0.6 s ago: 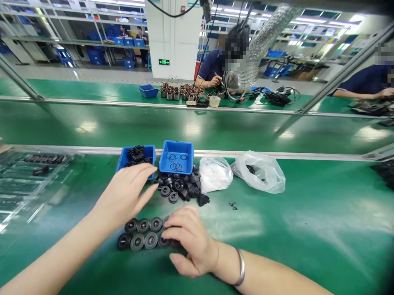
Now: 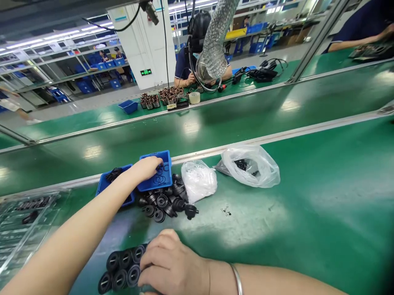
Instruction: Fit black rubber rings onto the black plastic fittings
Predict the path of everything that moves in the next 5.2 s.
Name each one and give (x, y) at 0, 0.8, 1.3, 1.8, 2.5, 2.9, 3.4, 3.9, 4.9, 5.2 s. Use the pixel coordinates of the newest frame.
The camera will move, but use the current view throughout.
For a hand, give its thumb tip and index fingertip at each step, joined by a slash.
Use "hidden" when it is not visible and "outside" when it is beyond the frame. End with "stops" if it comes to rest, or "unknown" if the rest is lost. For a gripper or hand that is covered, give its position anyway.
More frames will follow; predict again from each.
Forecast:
left hand: (162, 171)/(162, 166) (161, 169)/(160, 163) (162, 171)/(160, 164) (166, 169)/(165, 164) (162, 173)/(161, 169) (162, 179)/(162, 174) (163, 182)/(163, 176) (163, 177)/(163, 171) stops
right hand: outside/(142, 284) (142, 283)/(147, 281) (144, 283)/(148, 283) (143, 283)/(148, 283) (143, 284)/(148, 283) (141, 284)/(148, 282) (142, 283)/(149, 282) stops

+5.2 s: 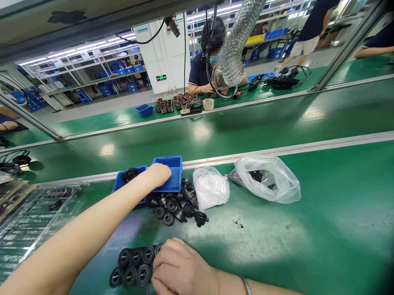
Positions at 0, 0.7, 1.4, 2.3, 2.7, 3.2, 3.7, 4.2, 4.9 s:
small blue plastic bin: (169, 175) (169, 175) (169, 175) (169, 175) (169, 175) (169, 174) (166, 179) (165, 178) (181, 146)
bunch of black rubber rings: hidden (176, 178) (172, 172) (146, 187) (129, 197) (94, 261) (95, 250) (95, 253) (102, 252)
right hand: (151, 282)/(158, 283) (150, 283)/(158, 282) (152, 282)/(158, 285) (154, 286)/(155, 288) (160, 264)/(152, 267) (173, 180)/(168, 175) (162, 202)/(166, 196) (168, 199)/(171, 201) (173, 134)/(174, 135)

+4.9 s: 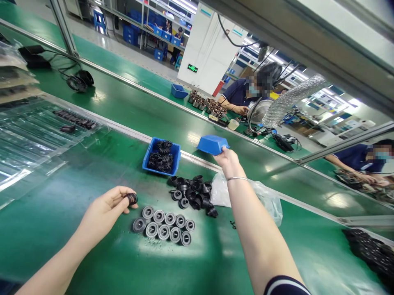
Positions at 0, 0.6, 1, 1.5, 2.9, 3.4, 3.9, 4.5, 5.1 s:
small blue plastic bin: (212, 146) (197, 159) (193, 164) stops
bunch of black rubber rings: (132, 199) (133, 202) (133, 202) (144, 209) hidden hidden hidden hidden hidden
round black plastic fitting: (148, 212) (148, 212) (148, 212) hidden (152, 212) (154, 222) (152, 217) (149, 209) (149, 206)
left hand: (133, 196)/(133, 196) (135, 197)/(137, 198) (134, 199)/(137, 197) (139, 207)/(150, 203) (134, 240)/(147, 235) (137, 252)/(149, 244) (138, 246)/(147, 241) (141, 243)/(149, 236) (139, 239)/(149, 231)
right hand: (219, 134)/(216, 135) (195, 176)/(194, 175) (193, 184)/(189, 177) (147, 211)/(154, 214) (154, 207)/(151, 205) (152, 217)/(150, 219) (156, 213)/(147, 210) (148, 204)/(143, 205) (149, 197)/(143, 202)

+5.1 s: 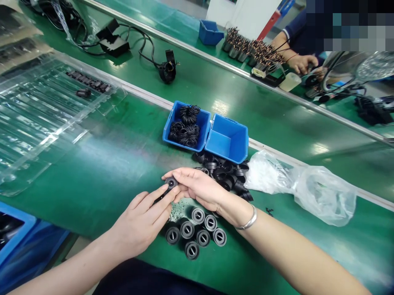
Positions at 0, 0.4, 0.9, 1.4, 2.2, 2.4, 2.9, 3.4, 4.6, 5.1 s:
bunch of black rubber rings: hidden hidden (155, 222) (165, 235) (167, 228) (164, 229) (142, 224) (139, 230) (152, 248) (150, 248)
round black plastic fitting: hidden hidden hidden (175, 214) (178, 217) (177, 219) (168, 224) hidden (164, 218) (164, 217)
round black plastic fitting: (172, 235) (172, 235) (172, 235) (174, 240) (183, 233) (212, 226) (220, 225) stops
cluster of black plastic fittings: (202, 231) (202, 231) (202, 231) (189, 230) (195, 222) (221, 225) (245, 227) stops
left hand: (162, 214)/(173, 207) (160, 214)/(171, 208) (148, 218)/(163, 216) (160, 233)/(176, 232) (169, 225)/(180, 220) (167, 224)/(177, 220) (142, 222)/(153, 213) (138, 227)/(151, 217) (143, 246)/(158, 239) (141, 246)/(156, 241)
right hand: (172, 175)/(165, 179) (170, 176)/(165, 179) (196, 193)/(192, 178) (172, 256)/(179, 221) (181, 244)/(184, 225) (213, 232)/(214, 219) (164, 246)/(162, 217) (150, 238)/(152, 239) (167, 213)/(171, 220) (165, 214)/(167, 210)

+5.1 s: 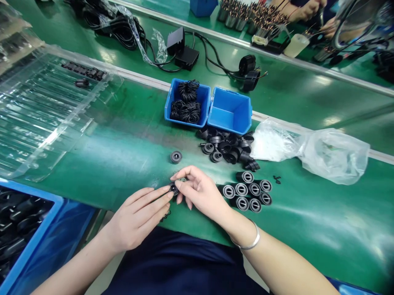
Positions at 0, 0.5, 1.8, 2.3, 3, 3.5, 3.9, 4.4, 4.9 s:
bunch of black rubber rings: (166, 215) hidden hidden hidden (174, 214) (166, 200) (156, 194) (150, 199) (164, 201)
round black plastic fitting: (176, 157) (176, 157) (176, 157) (176, 157) (176, 157) (176, 157) (162, 150) (160, 148) (160, 148)
round black plastic fitting: (174, 188) (176, 190) (177, 190) (177, 191) (179, 189) (170, 171) (161, 162) (155, 158) (155, 158)
round black plastic fitting: (228, 191) (228, 191) (228, 191) (228, 191) (228, 191) (228, 191) (228, 191) (209, 191) (186, 190)
left hand: (157, 214)/(170, 208) (161, 213)/(173, 210) (165, 220)/(178, 215) (164, 218)/(178, 215) (164, 217)/(177, 212) (162, 199)/(170, 196) (152, 189)/(162, 186) (151, 194)/(160, 189) (167, 198)/(173, 195)
right hand: (175, 184)/(177, 181) (171, 183)/(168, 185) (178, 181)/(172, 184) (176, 183)/(171, 182) (182, 179)/(175, 180) (190, 175)/(188, 164) (172, 166)/(169, 153) (224, 201)/(216, 186) (179, 205)/(183, 189)

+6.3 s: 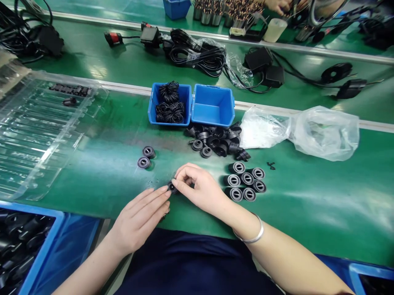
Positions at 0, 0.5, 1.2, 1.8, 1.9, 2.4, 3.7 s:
left hand: (159, 212)/(171, 206) (160, 212)/(172, 206) (162, 214)/(174, 209) (167, 215)/(181, 207) (165, 216)/(179, 208) (166, 214)/(182, 205) (170, 214)/(180, 204)
right hand: (174, 182)/(182, 188) (166, 186)/(167, 185) (178, 184)/(168, 179) (174, 180)/(166, 182) (173, 180)/(167, 183) (174, 176)/(168, 178) (176, 177)/(171, 181)

